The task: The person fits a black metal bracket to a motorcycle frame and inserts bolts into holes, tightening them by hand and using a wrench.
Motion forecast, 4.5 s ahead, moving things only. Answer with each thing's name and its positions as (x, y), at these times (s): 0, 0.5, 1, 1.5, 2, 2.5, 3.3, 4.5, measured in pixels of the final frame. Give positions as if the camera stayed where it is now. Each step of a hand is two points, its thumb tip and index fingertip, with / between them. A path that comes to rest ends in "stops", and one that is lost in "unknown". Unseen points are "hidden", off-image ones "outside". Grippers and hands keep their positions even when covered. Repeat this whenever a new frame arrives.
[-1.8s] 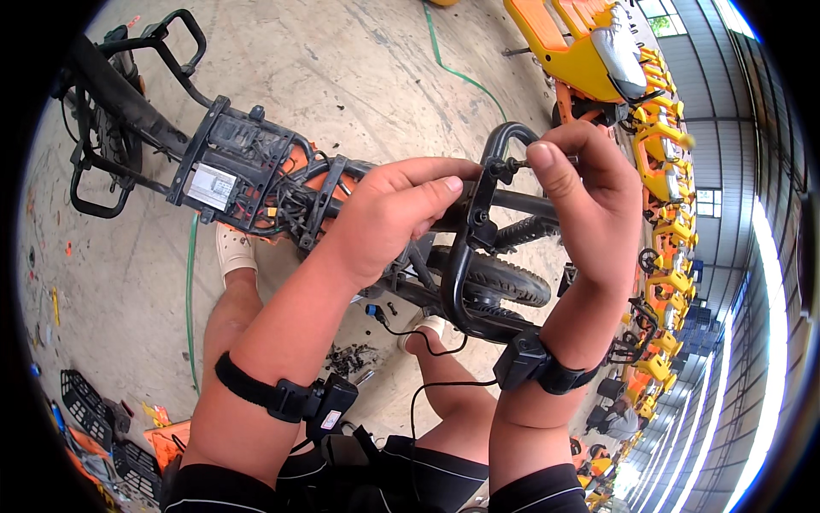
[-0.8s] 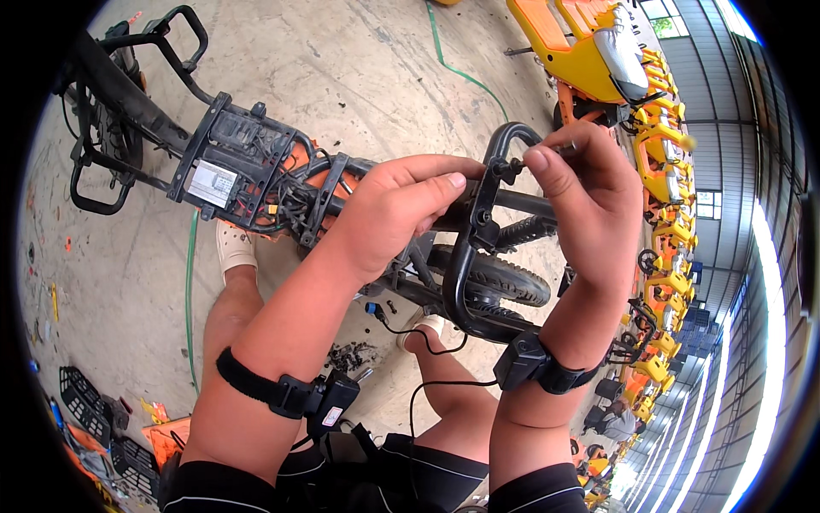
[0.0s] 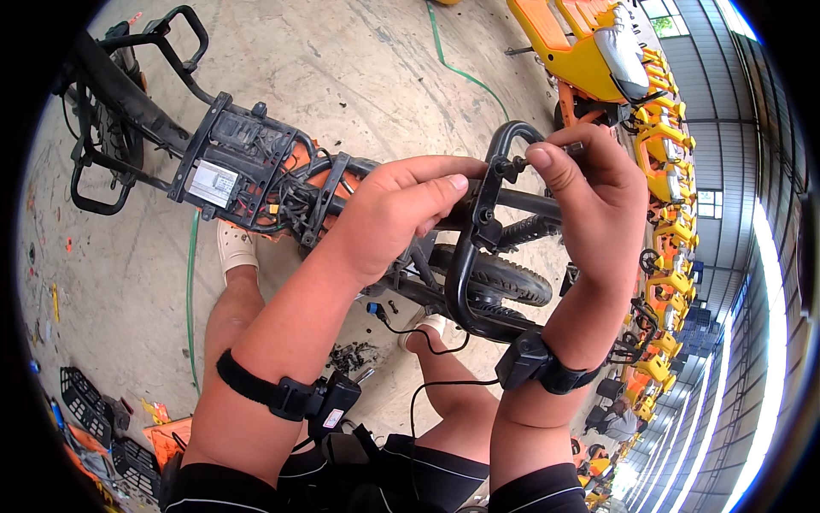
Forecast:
left hand: (460, 180)/(482, 172) (452, 170)/(481, 173) (439, 161)/(486, 175) (442, 160)/(487, 175) stops

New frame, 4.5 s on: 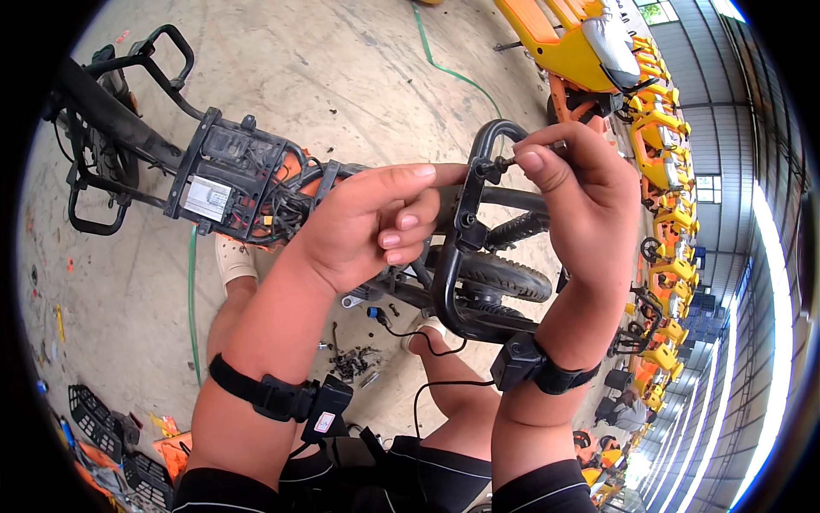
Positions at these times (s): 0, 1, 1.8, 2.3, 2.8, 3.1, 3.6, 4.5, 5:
right hand: (520, 151)/(525, 152) (499, 153)/(515, 151) (506, 145)/(523, 150) (515, 157)/(523, 151) (508, 144)/(522, 147) (500, 149)/(523, 150) (505, 160)/(519, 154) (518, 136)/(528, 151) (511, 124)/(540, 178)

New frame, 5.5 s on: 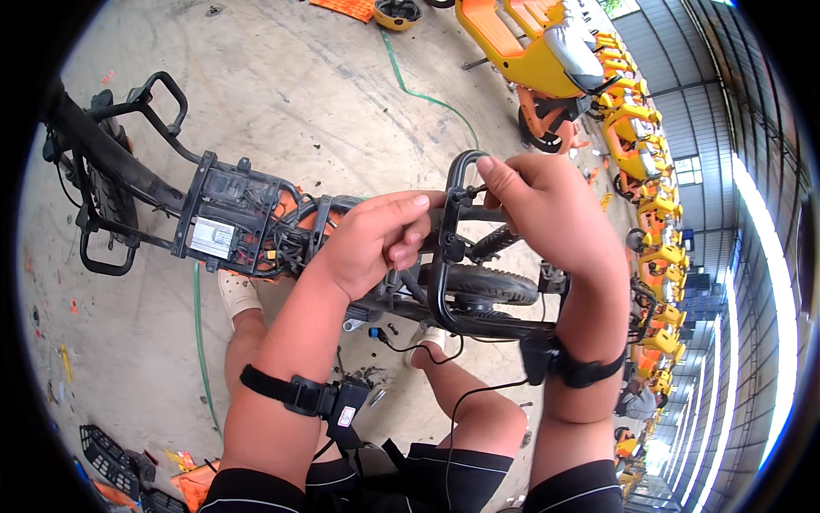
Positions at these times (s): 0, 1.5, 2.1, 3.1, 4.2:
right hand: (486, 166)/(497, 202) (516, 197)/(524, 198) (507, 184)/(519, 182) (511, 194)/(508, 185) (520, 203)/(509, 182)

